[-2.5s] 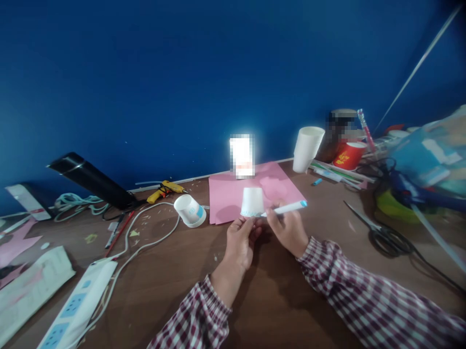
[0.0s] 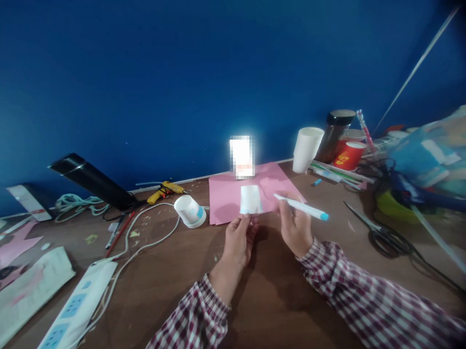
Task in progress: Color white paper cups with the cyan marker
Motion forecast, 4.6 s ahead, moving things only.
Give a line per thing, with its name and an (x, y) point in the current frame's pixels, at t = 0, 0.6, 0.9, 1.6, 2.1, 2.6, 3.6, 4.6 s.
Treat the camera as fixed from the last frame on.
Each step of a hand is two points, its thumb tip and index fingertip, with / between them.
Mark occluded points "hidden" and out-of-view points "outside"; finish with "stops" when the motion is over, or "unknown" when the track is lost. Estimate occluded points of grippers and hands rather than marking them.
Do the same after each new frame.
white marker with cyan end: (301, 207) (287, 209) (284, 209) (284, 208) (285, 207) (284, 206) (284, 205) (296, 202)
right hand: (282, 202)/(275, 196) (267, 211)/(268, 212) (267, 212)/(267, 215) (267, 211)/(267, 214) (267, 210)/(268, 212) (268, 211)/(268, 212) (267, 209)/(268, 212) (278, 201)/(276, 206)

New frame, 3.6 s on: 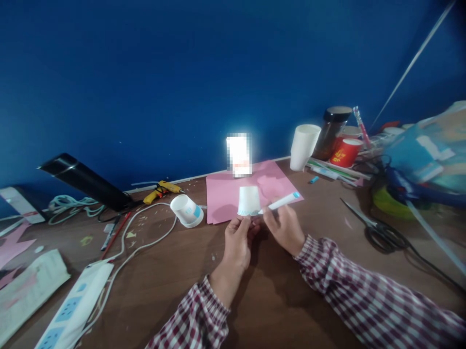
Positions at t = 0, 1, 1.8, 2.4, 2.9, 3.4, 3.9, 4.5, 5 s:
white marker with cyan end: (280, 203) (292, 200) (280, 209) (288, 209) (281, 207) stops
right hand: (264, 207)/(265, 210) (275, 199)/(273, 204) (260, 210)/(269, 194) (272, 206)/(266, 213) (265, 207)/(263, 213) (264, 209)/(262, 212) (266, 208)/(263, 210) stops

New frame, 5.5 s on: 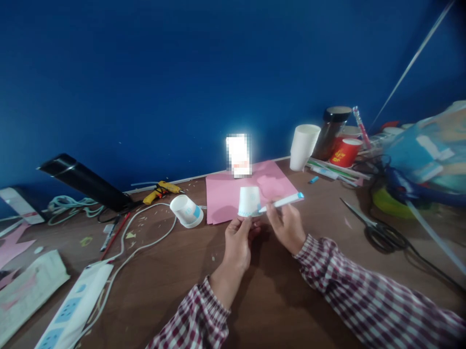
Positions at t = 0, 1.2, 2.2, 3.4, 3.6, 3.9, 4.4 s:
white marker with cyan end: (282, 202) (281, 207) (274, 226) (270, 222) stops
white paper cup with cyan markings: (249, 201) (253, 200) (247, 218) (182, 209) stops
left hand: (253, 215)/(253, 218) (245, 215)/(244, 216) (247, 229)/(224, 211) (183, 201)/(170, 192) (188, 206)/(176, 197) (191, 208)/(167, 195) (197, 214)/(181, 206)
right hand: (268, 204)/(267, 207) (272, 199)/(268, 190) (254, 230)/(258, 205) (253, 226)/(255, 204) stops

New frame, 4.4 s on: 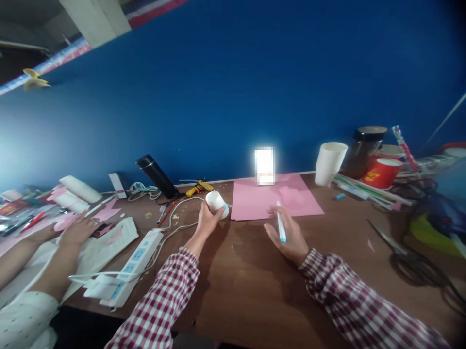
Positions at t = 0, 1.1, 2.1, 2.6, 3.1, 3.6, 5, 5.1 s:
white marker with cyan end: (280, 224) (279, 227) (278, 231) (278, 236) (280, 232) (280, 238) (289, 234) (289, 234)
white paper cup with cyan markings: (216, 204) (245, 212) (246, 219) (245, 223) (253, 213) (250, 216) (258, 247) (258, 246)
stack of white paper cups with cyan patches: (220, 208) (258, 214) (259, 217) (257, 220) (262, 212) (260, 215) (261, 212) (261, 212)
left hand: (224, 209)/(213, 200) (251, 212)/(248, 209) (243, 225)/(237, 216) (239, 223)/(239, 214) (241, 207)/(249, 210) (234, 210)/(245, 213) (257, 222)/(260, 215) (256, 222)/(260, 216)
right hand: (268, 225)/(270, 208) (265, 227)/(267, 211) (265, 228)/(264, 216) (263, 228)/(266, 223) (267, 224)/(270, 221) (265, 228)/(268, 225) (270, 221)/(276, 218) (270, 220)/(275, 218)

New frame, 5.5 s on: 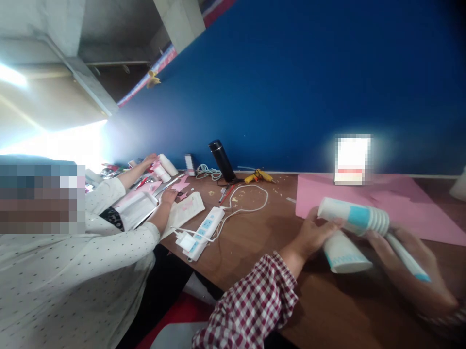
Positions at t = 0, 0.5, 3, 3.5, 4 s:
white marker with cyan end: (406, 256) (408, 247) (402, 242) (399, 237) (415, 237)
white paper cup with cyan markings: (344, 253) (338, 247) (306, 207) (361, 223) (373, 217)
stack of white paper cups with cyan patches: (354, 216) (344, 210) (325, 185) (323, 186) (314, 186)
left hand: (344, 222)/(337, 212) (335, 215)/(328, 209) (323, 180)/(318, 191) (332, 200)/(342, 209) (328, 201)/(294, 176)
right hand: (368, 231)/(371, 229) (375, 229)/(381, 216) (378, 226)/(380, 215) (362, 235)/(384, 211) (378, 229)/(404, 208)

